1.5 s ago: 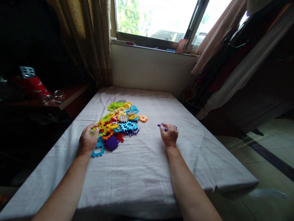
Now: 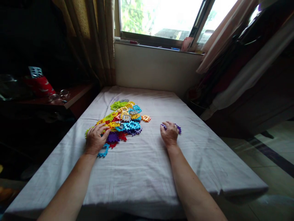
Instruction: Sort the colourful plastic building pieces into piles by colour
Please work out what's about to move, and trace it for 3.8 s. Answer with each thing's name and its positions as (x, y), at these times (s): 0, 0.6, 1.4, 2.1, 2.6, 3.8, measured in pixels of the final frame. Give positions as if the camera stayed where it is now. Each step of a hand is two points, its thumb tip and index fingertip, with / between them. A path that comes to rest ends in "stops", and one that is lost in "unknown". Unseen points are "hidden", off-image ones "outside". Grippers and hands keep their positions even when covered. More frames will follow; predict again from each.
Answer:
purple open frame tile: hidden (147, 127) (164, 126) hidden hidden hidden
solid purple tile: (113, 138) (113, 138) (114, 138) (127, 132) (172, 125) hidden
left hand: (110, 130)/(109, 129) (112, 134)/(114, 132) (116, 140)/(115, 134) (121, 135)/(123, 131) (112, 130)/(113, 126) (123, 121)/(122, 115)
right hand: (161, 126)/(162, 123) (148, 130)/(150, 125) (160, 126)/(160, 122) (133, 133)/(132, 133) (170, 125)/(176, 121) (135, 132)/(136, 131)

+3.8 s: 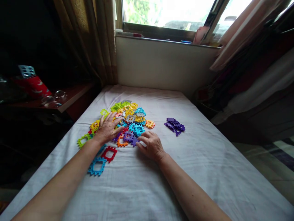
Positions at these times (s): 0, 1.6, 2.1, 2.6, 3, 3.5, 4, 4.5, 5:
purple window tile: (129, 137) (129, 137) (133, 135) (156, 124) (170, 126) (168, 127) (168, 127) (168, 127) hidden
purple open frame tile: hidden hidden hidden hidden hidden hidden hidden (139, 129) (154, 121)
blue arch tile: hidden hidden hidden hidden hidden hidden (139, 144) (142, 157) (142, 157)
left hand: (122, 128)/(122, 120) (90, 123)/(89, 120) (89, 120)/(92, 119) (96, 124)/(97, 121) (99, 125)/(99, 122) (100, 125)/(100, 122) stops
right hand: (136, 142)/(137, 140) (166, 126)/(165, 123) (134, 142)/(132, 135) (161, 124)/(158, 124) (177, 123)/(176, 124) (140, 133)/(141, 125) (135, 136)/(136, 130) (141, 131)/(140, 128) (154, 125)/(153, 126)

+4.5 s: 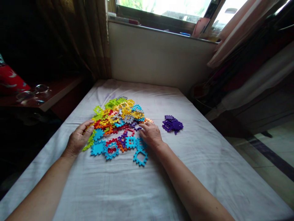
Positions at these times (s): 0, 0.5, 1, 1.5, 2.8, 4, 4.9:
purple open frame tile: (137, 128) (153, 120) (170, 123) hidden hidden hidden hidden
purple toothed tile: hidden (133, 125) (133, 125) (132, 125) (174, 124) hidden hidden
purple lattice tile: (123, 141) (123, 141) (123, 141) (123, 141) (123, 141) (126, 128) (168, 120)
right hand: (139, 130)/(138, 127) (152, 124)/(152, 124) (170, 120)/(170, 120) (135, 127)/(133, 125) (177, 123)/(179, 124) (125, 133)/(126, 123) (160, 124)/(167, 116)

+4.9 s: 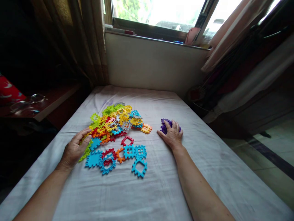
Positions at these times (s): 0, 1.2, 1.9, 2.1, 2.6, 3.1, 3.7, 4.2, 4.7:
blue arch tile: (139, 168) (139, 168) (138, 149) (139, 149) (149, 143) (158, 139) (168, 134) (168, 134) hidden
blue window tile: (141, 152) (141, 152) (141, 152) (141, 152) (141, 152) (141, 152) (146, 140) (171, 135) (168, 134)
blue window tile: (130, 152) (130, 152) (130, 152) (130, 152) (130, 152) (130, 152) (130, 152) (130, 152) (133, 137)
solid blue tile: (94, 160) (94, 160) (108, 169) (108, 168) (107, 167) stops
left hand: (91, 136)/(91, 131) (93, 137)/(94, 132) (120, 149)/(115, 134) (128, 168)/(129, 147) (117, 153)/(117, 139) (89, 139)/(90, 133) (96, 141)/(97, 134) stops
right hand: (159, 130)/(165, 121) (155, 123)/(156, 116) (140, 139)/(139, 134) (148, 141)/(146, 142) (145, 146)/(147, 139) (155, 137)/(155, 133) (146, 142)/(147, 138) (166, 133)/(169, 132) (133, 141)/(134, 135)

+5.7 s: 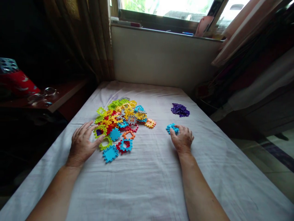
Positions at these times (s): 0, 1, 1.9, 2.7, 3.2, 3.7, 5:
blue open frame tile: (126, 145) (133, 137) (176, 129) hidden hidden hidden hidden
solid blue tile: (115, 134) (115, 134) (117, 139) (174, 129) (174, 129) (174, 129) hidden
solid blue tile: (110, 153) (110, 153) (110, 153) (112, 155) (112, 151) (132, 141) (175, 128)
left hand: (103, 135)/(99, 126) (113, 140)/(113, 134) (112, 138)/(113, 134) (114, 155)/(115, 145) (115, 145)/(112, 143) (123, 143)/(122, 136) (117, 140)/(119, 134)
right hand: (172, 129)/(174, 127) (136, 142)/(136, 135) (147, 133)/(145, 129) (178, 127)/(178, 125) (155, 132)/(152, 130) (139, 138)/(137, 135) (131, 121)/(134, 114)

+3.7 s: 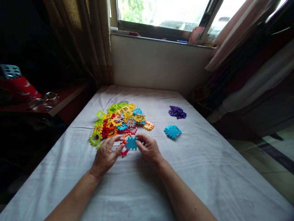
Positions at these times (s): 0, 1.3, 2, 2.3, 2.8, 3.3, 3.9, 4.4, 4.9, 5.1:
solid blue tile: (131, 143) (173, 130) hidden hidden hidden hidden hidden hidden hidden hidden
blue cutout tile: hidden hidden (141, 129) (141, 129) (158, 124) hidden hidden hidden hidden hidden
blue window tile: (122, 127) (122, 127) (122, 127) (116, 134) (116, 135) (124, 139) (165, 124) (175, 129) stops
solid blue tile: hidden hidden hidden hidden (140, 133) (140, 133) (140, 133) (140, 133) (141, 134) (148, 133)
left hand: (123, 145)/(121, 138) (116, 143)/(118, 136) (114, 142)/(114, 134) (112, 140)/(112, 133) (112, 140)/(112, 139) (118, 143)/(119, 140) (122, 148)/(122, 134) (131, 148)/(134, 137) (131, 152)/(133, 140) (131, 152)/(133, 142)
right hand: (138, 140)/(136, 137) (130, 124)/(132, 116) (144, 131)/(141, 124) (146, 132)/(143, 127) (160, 128)/(159, 126) (160, 130)/(158, 125) (168, 126)/(168, 124) (178, 128)/(177, 125) (142, 139)/(142, 138) (149, 134)/(149, 135)

